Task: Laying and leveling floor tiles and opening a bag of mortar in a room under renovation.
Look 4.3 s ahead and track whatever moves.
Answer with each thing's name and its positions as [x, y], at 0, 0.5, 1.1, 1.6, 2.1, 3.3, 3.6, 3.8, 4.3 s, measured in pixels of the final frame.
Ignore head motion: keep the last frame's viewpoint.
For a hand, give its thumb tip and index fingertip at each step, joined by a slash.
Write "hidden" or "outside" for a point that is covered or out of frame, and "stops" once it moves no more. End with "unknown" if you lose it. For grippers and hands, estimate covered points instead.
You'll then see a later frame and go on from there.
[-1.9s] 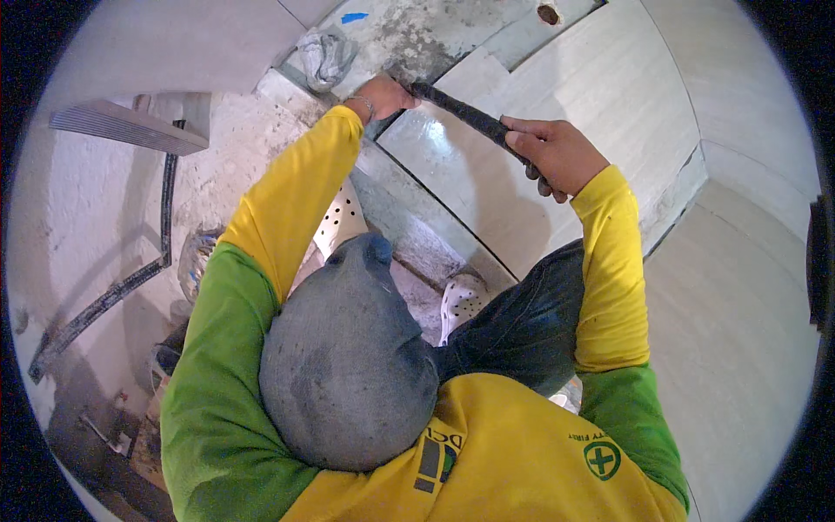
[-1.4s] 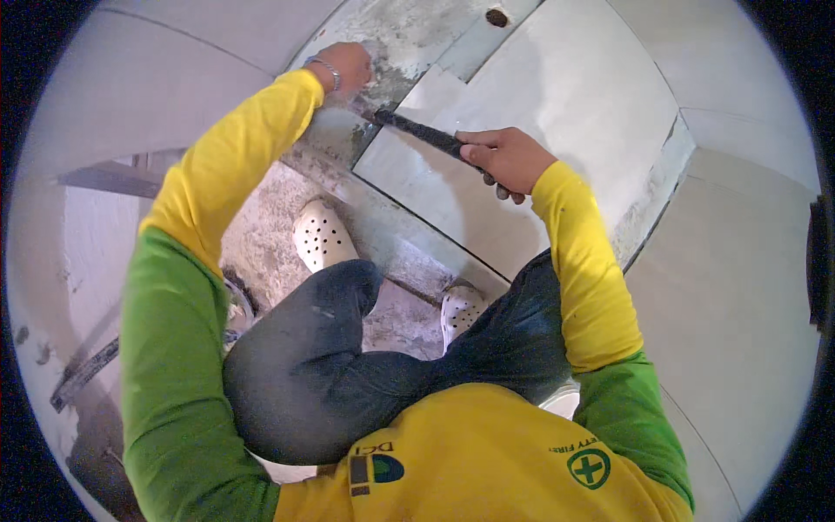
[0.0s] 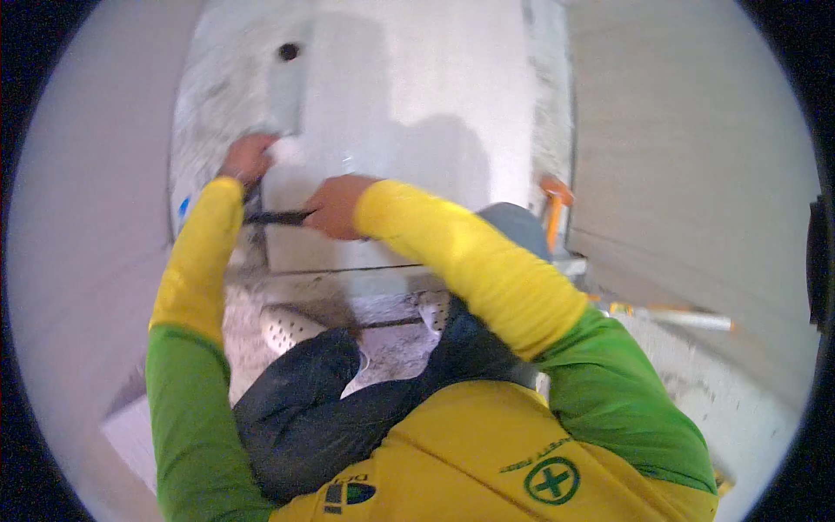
left hand: [269, 156]/[277, 134] [270, 153]/[266, 132] [280, 152]/[270, 133] [287, 152]/[278, 134] [295, 149]/[283, 131] [202, 197]/[203, 181] [251, 235]/[254, 222] [271, 231]/[274, 219] [268, 229]/[275, 219]
right hand: [314, 221]/[322, 217] [288, 239]/[287, 218] [324, 227]/[329, 206] [311, 224]/[310, 216] [317, 212]/[312, 208] [331, 217]/[326, 198] [339, 212]/[337, 193] stops

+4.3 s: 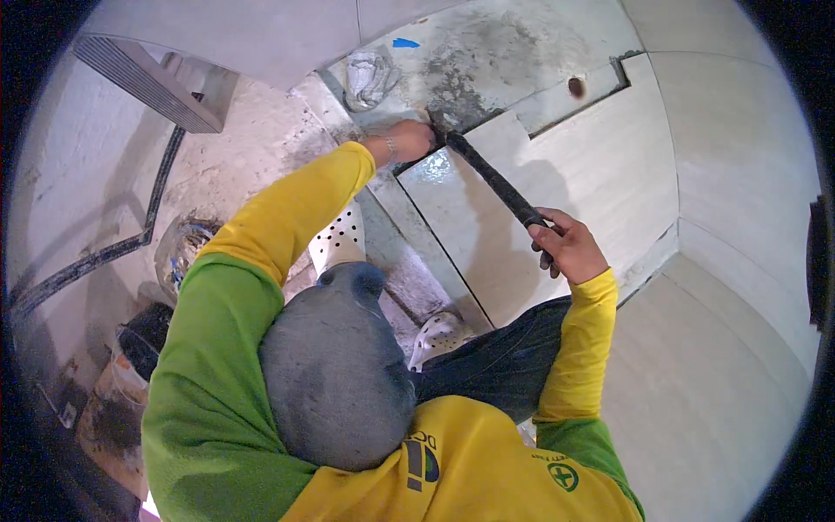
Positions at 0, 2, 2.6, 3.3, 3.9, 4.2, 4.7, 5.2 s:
left hand: [421, 144]/[428, 143] [423, 158]/[420, 150] [409, 161]/[420, 148] [398, 159]/[410, 146] [407, 160]/[415, 152] [394, 166]/[406, 154] [429, 146]/[410, 140] [397, 157]/[400, 137]

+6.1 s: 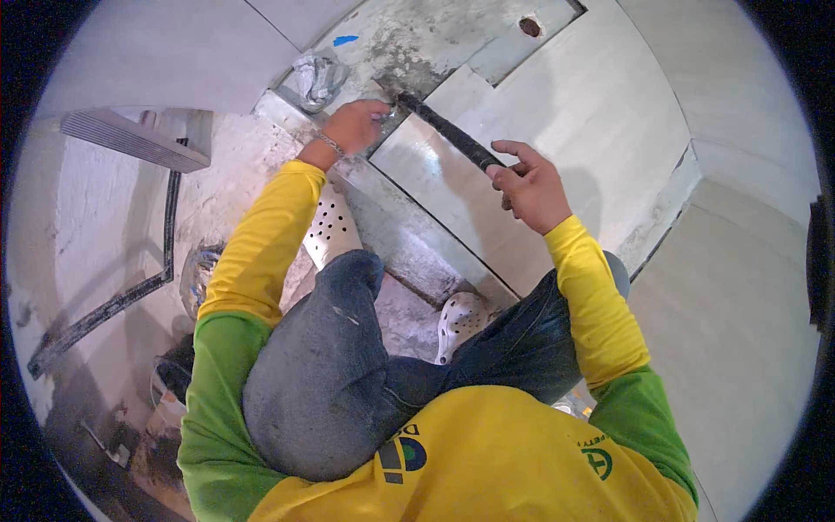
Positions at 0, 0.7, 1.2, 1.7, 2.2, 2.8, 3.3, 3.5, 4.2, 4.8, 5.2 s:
black-handled claw hammer: [450, 132] [455, 129] [454, 128] [444, 135] [414, 67] [358, 83] [358, 83] [358, 83] [358, 83] hidden hidden
left hand: [377, 121]/[383, 108] [403, 115]/[395, 116] [404, 119]/[397, 117] [406, 117]/[403, 115] [336, 148]/[343, 122] [297, 343]/[281, 330] [136, 286]/[120, 259] [185, 356]/[166, 328] outside unknown
right hand: [493, 168]/[494, 149] [493, 152]/[493, 148] [494, 156]/[494, 149] [487, 179]/[489, 163] [410, 128]/[431, 102] [358, 102]/[358, 95] [409, 65]/[408, 52] [425, 79]/[428, 78] [485, 144]/[498, 121] [62, 420]/[60, 400] [45, 351]/[48, 341]

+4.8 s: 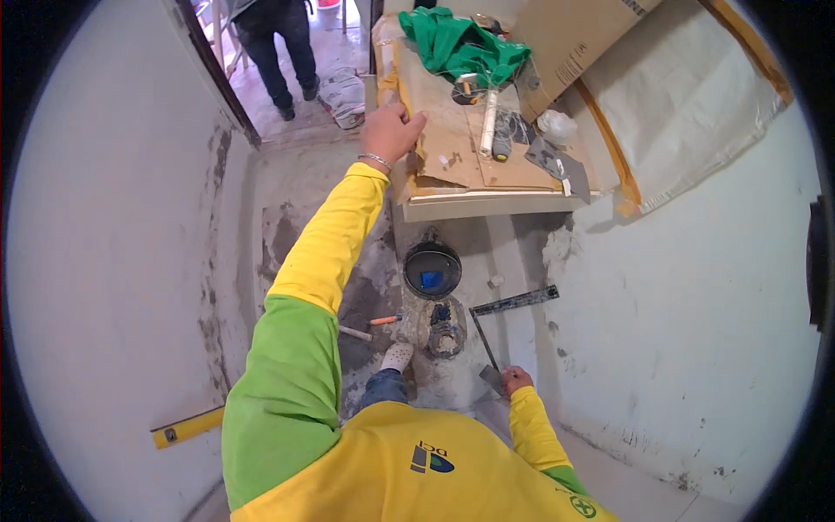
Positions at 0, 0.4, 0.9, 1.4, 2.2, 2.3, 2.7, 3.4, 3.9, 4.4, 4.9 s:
left hand: [424, 113]/[400, 122] [313, 265]/[306, 267] [295, 372]/[293, 372] [327, 175]/[326, 177] [244, 237]/[243, 243] [248, 209]/[248, 216] [261, 117]/[262, 119] [251, 152]/[252, 155] [281, 98]/[284, 100] [305, 66]/[307, 71] [282, 44]/[280, 51]
right hand: [503, 369]/[504, 370] [517, 366]/[516, 365] [496, 374]/[498, 376] [463, 184]/[441, 191] [391, 68]/[389, 73] [368, 63]/[370, 69] [335, 40]/[342, 47] [349, 26]/[353, 31] [343, 42]/[347, 49] [369, 48]/[369, 54] [392, 74]/[394, 82]

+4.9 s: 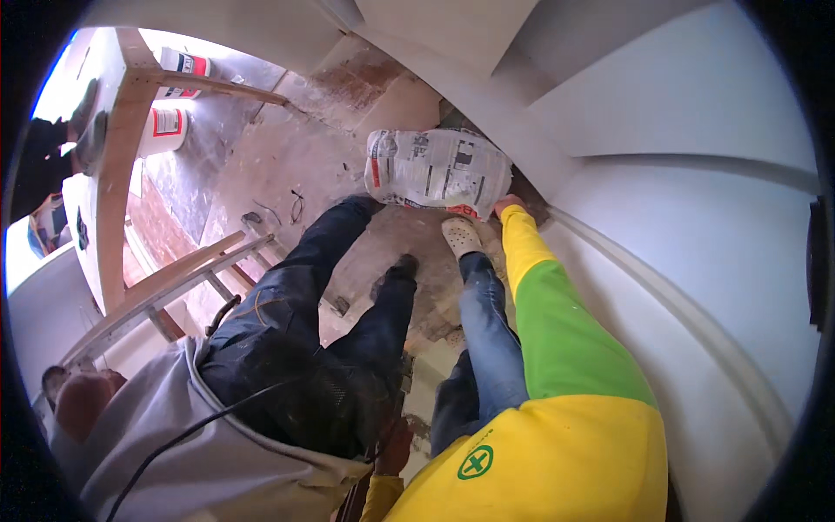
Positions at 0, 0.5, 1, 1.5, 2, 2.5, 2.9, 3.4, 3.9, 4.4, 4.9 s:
white and red tile adhesive bag: [437, 171] [431, 160] [399, 130] [399, 130] [399, 130] [402, 189] [409, 186] stops
large torn cardboard sheet with green underside: [403, 108] [403, 108] [396, 111] [384, 106] [377, 100] [358, 125] [358, 132] [360, 133] [365, 139] [377, 138] [377, 138]
small green cardboard scrap: hidden hidden hidden hidden hidden hidden [345, 137] [354, 144] [332, 167] [364, 249] [429, 366]
left hand: [414, 430]/[409, 422] [418, 389]/[415, 387] [411, 377]/[412, 381] [413, 301]/[413, 300] [375, 152]/[363, 152] [373, 170]/[362, 171] [345, 139]/[336, 128] [359, 146]/[353, 146] [321, 161]/[327, 159] [352, 238]/[354, 239] [425, 368]/[425, 349]
right hand: [495, 197]/[501, 199] [448, 128]/[453, 126] [422, 107]/[435, 113] [397, 111]/[405, 113] [383, 104]/[383, 109] [371, 108]/[377, 115] [368, 113]/[377, 119] [362, 141]/[362, 138] [372, 150]/[373, 149] [372, 251]/[378, 248] [433, 358]/[437, 351]

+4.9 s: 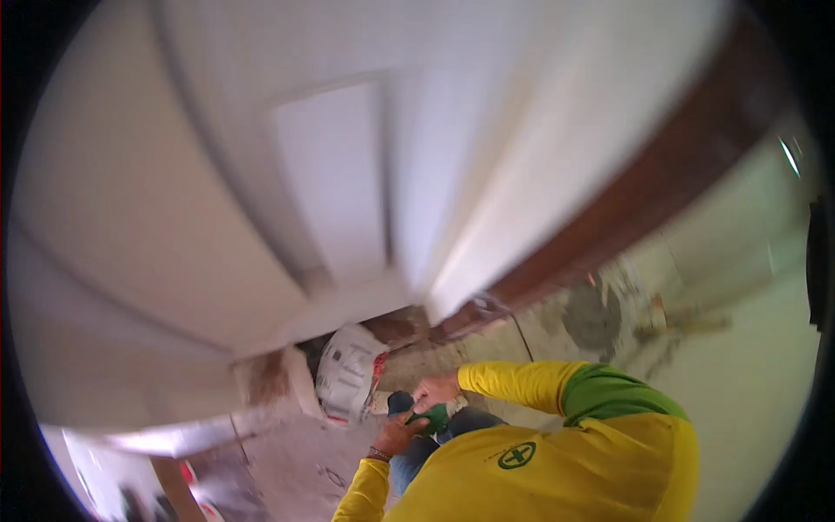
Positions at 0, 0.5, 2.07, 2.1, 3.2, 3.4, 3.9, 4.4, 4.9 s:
small green cardboard scrap: [429, 418] [542, 375] [672, 291] [674, 289] [674, 237] [669, 222] [685, 198] [687, 195] [690, 181]
left hand: [427, 421]/[420, 415] [550, 376]/[543, 371] [673, 289]/[665, 285] [677, 288]/[670, 285] [673, 236]/[672, 237] [667, 223]/[666, 223] [685, 194]/[683, 196] [687, 192]/[684, 191] [690, 176]/[688, 180]
right hand: [418, 410]/[423, 407] [546, 358]/[535, 365] [677, 299]/[673, 304] [677, 296]/[674, 301] [677, 238]/[674, 235] [672, 221]/[669, 217] [688, 203]/[685, 197] [687, 197]/[686, 197] [691, 182]/[690, 182]

